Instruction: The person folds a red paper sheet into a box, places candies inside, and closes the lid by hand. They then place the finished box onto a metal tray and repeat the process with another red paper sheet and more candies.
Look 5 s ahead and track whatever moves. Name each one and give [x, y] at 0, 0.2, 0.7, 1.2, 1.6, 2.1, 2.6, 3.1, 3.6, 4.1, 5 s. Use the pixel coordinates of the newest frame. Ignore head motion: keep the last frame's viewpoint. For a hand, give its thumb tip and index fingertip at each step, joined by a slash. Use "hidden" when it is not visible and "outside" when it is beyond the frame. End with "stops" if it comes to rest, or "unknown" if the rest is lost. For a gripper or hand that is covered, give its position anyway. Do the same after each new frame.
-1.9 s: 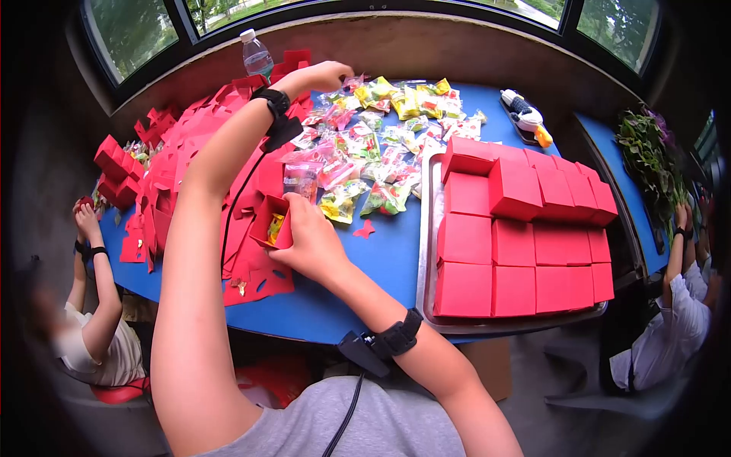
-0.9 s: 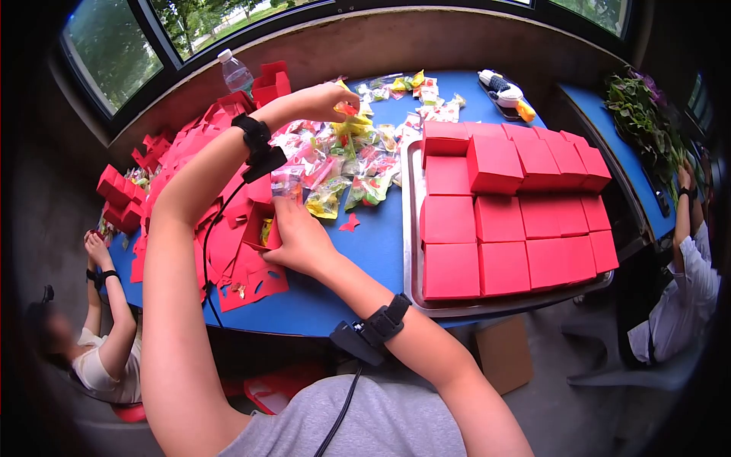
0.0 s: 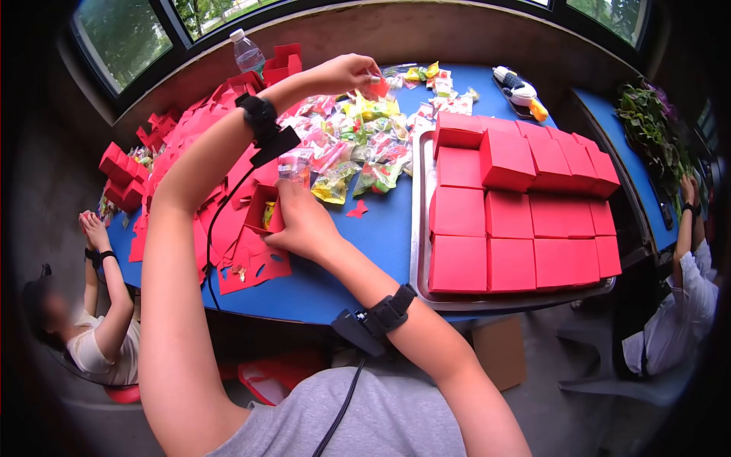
red paper box: [265, 210] [265, 209] [270, 221] [259, 218] [285, 207] [292, 209] [292, 224] [294, 226] [261, 202] [453, 209] [459, 156]
red candy in clear wrapper: [376, 87] [303, 119] [267, 217] [249, 230] hidden hidden hidden hidden hidden hidden hidden
left hand: [377, 75]/[378, 76] [293, 110]/[297, 105] [264, 215]/[269, 193] [234, 216]/[227, 200] [254, 209]/[253, 191] [259, 181]/[257, 164] [279, 227]/[274, 204] [278, 236]/[283, 218] [243, 210]/[244, 180] [448, 255]/[469, 183] [294, 180]/[281, 140]
right hand: [272, 235]/[281, 185] [268, 234]/[281, 189] [271, 246]/[276, 197] [261, 235]/[276, 174] [273, 187]/[287, 174] [291, 196]/[287, 197] [294, 193]/[277, 201] [293, 182]/[281, 195] [309, 175]/[296, 187] [290, 192]/[292, 195] [307, 184]/[313, 176]

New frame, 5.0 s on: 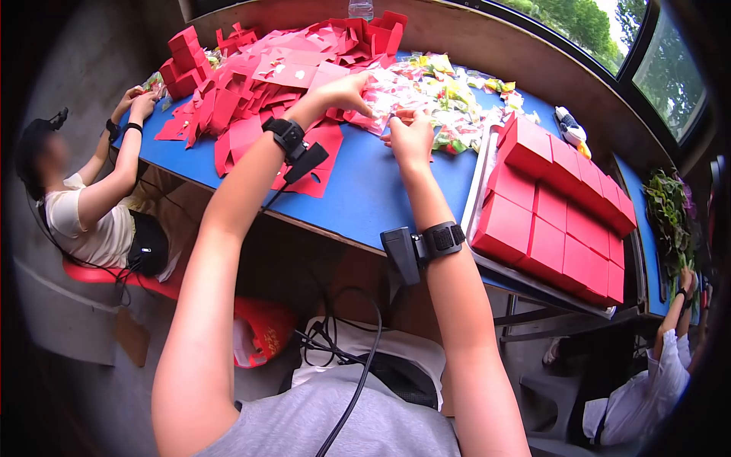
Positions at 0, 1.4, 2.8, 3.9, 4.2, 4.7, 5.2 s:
pink candy in clear wrapper: [402, 118] [380, 107] [393, 86] hidden hidden hidden hidden
flat red paper box blank: [331, 78] [331, 78] [331, 78] [346, 88] stops
left hand: [373, 115]/[373, 81] [373, 62]/[374, 64] [282, 71]/[259, 63] [345, 80]/[332, 75] [257, 68]/[224, 53] [260, 82]/[246, 87] [391, 28]/[386, 25]
right hand: [392, 117]/[397, 115] [380, 116]/[383, 110] [395, 84]/[396, 77] [363, 107]/[360, 97] [365, 109]/[361, 97] [365, 111]/[360, 103] [384, 97]/[379, 95]

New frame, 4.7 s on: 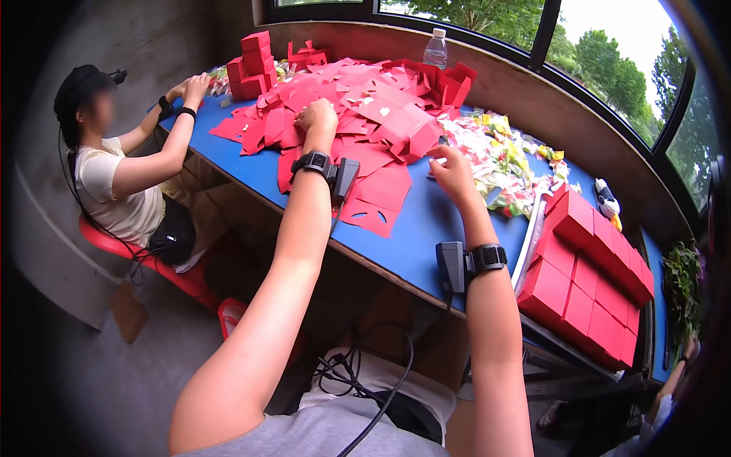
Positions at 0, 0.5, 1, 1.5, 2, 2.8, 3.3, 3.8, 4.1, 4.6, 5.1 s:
red paper box: [457, 86] [462, 86] [470, 78] [471, 122] [481, 131] [468, 139] [478, 136] [467, 139] [478, 132] stops
left hand: [331, 107]/[316, 107] [471, 85]/[464, 80] [472, 85]/[475, 71] [466, 117]/[473, 121] [473, 121]/[475, 96] [457, 115]/[474, 110] [479, 131]/[476, 118] [456, 132]/[466, 130] [468, 115]/[470, 122] [472, 123]/[465, 125] [472, 130]/[464, 127]
right hand: [434, 161]/[431, 152] [455, 151]/[451, 148] [469, 143]/[471, 134] [456, 132]/[501, 113] [493, 122]/[478, 119] [504, 126]/[469, 122] [521, 131]/[474, 117] [483, 127]/[465, 119] [483, 126]/[479, 121] [484, 128]/[485, 126] [486, 131]/[489, 128]

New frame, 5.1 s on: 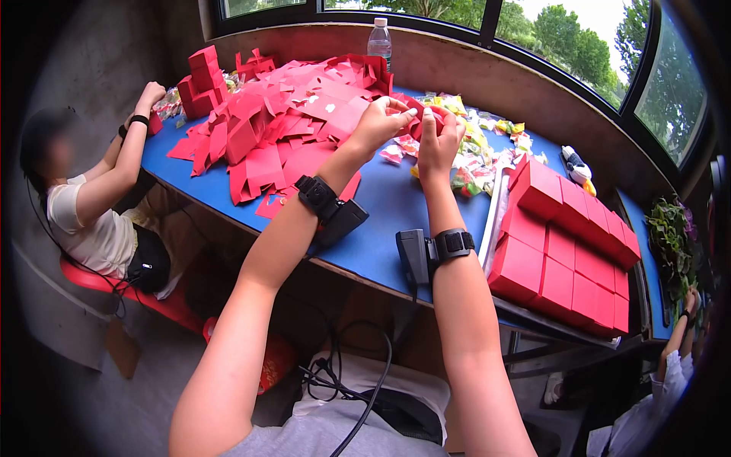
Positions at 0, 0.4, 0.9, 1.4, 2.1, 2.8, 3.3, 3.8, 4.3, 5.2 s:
red paper box: [419, 119] [416, 120] [415, 122] [408, 109] [396, 144] [382, 163] [374, 160] [375, 167] [376, 175] [376, 166]
yellow candy packet: hidden hidden hidden hidden hidden hidden [436, 174] [456, 178] [444, 149] [380, 142]
left hand: [415, 113]/[408, 111] [416, 115]/[408, 114] [412, 103]/[415, 112] [403, 89]/[394, 90] [384, 134]/[408, 106] [370, 148]/[385, 142] [376, 119]/[368, 122] [442, 186]/[448, 160] [438, 139]/[447, 131] [361, 138]/[370, 132]
right hand: [429, 112]/[434, 109] [426, 112]/[436, 110] [431, 112]/[434, 107] [431, 112]/[413, 103] [398, 129]/[408, 120] [414, 138]/[410, 123] [364, 144]/[376, 138] [367, 150]/[377, 122] [355, 148]/[381, 115] [360, 152]/[382, 133]

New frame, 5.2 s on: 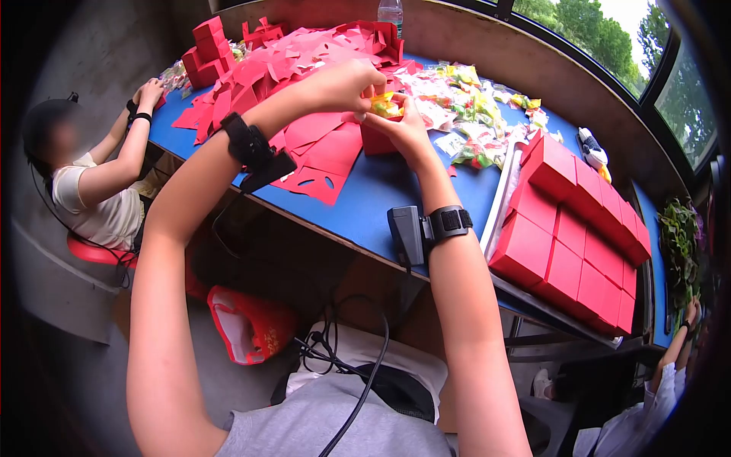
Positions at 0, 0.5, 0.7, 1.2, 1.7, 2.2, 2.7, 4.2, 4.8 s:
yellow candy packet: hidden [465, 73] [465, 73] [465, 73] [472, 65] [480, 56] [388, 109] [386, 100] [391, 112]
left hand: [364, 102]/[374, 96] [374, 121]/[385, 97] [375, 117]/[387, 97] [378, 125]/[389, 101] [495, 98]/[501, 81] [476, 52]/[479, 41] [372, 100]/[384, 100] [381, 99]/[377, 84] [379, 116]/[376, 103]
right hand: [363, 117]/[388, 99] [363, 120]/[388, 96] [363, 118]/[386, 100] [363, 122]/[390, 103] [367, 115]/[386, 92] [362, 118]/[387, 101] [362, 121]/[403, 86] stops

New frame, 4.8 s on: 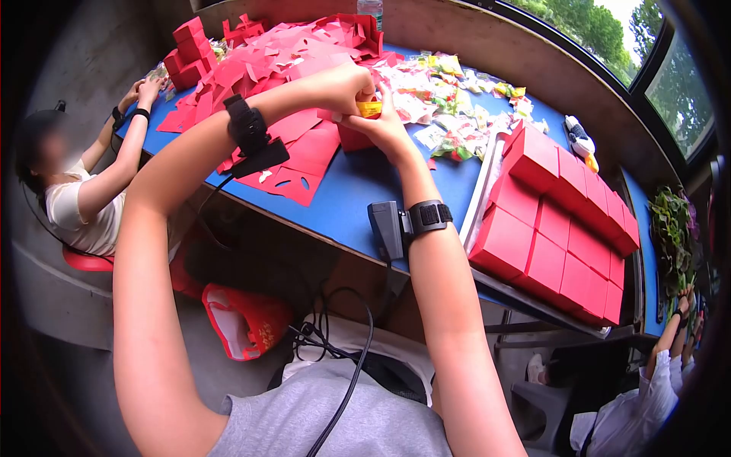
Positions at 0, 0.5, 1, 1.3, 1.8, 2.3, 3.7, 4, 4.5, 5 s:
yellow candy packet: [368, 109] [368, 110] [372, 111] [353, 104] [353, 110] [352, 116] stops
yellow candy packet: [448, 64] [448, 64] [448, 64] [448, 64] [455, 69] [405, 30] [365, 101] [364, 103] [350, 107] [358, 111]
left hand: [355, 113]/[353, 100] [364, 148]/[347, 120] [347, 154]/[355, 120] [395, 73]/[380, 57] [447, 75]/[454, 57] [407, 40]/[406, 20] [347, 103]/[351, 98] [346, 106]/[352, 101] [356, 105]/[359, 106] [349, 114]/[350, 107]
right hand: [341, 117]/[377, 84] [336, 127]/[371, 85] [339, 141]/[360, 96] [346, 127]/[357, 99] [369, 95]/[374, 78] [351, 138]/[363, 113] [356, 134]/[364, 113] [358, 136]/[366, 114] [361, 106]/[362, 108] [365, 108]/[371, 109]

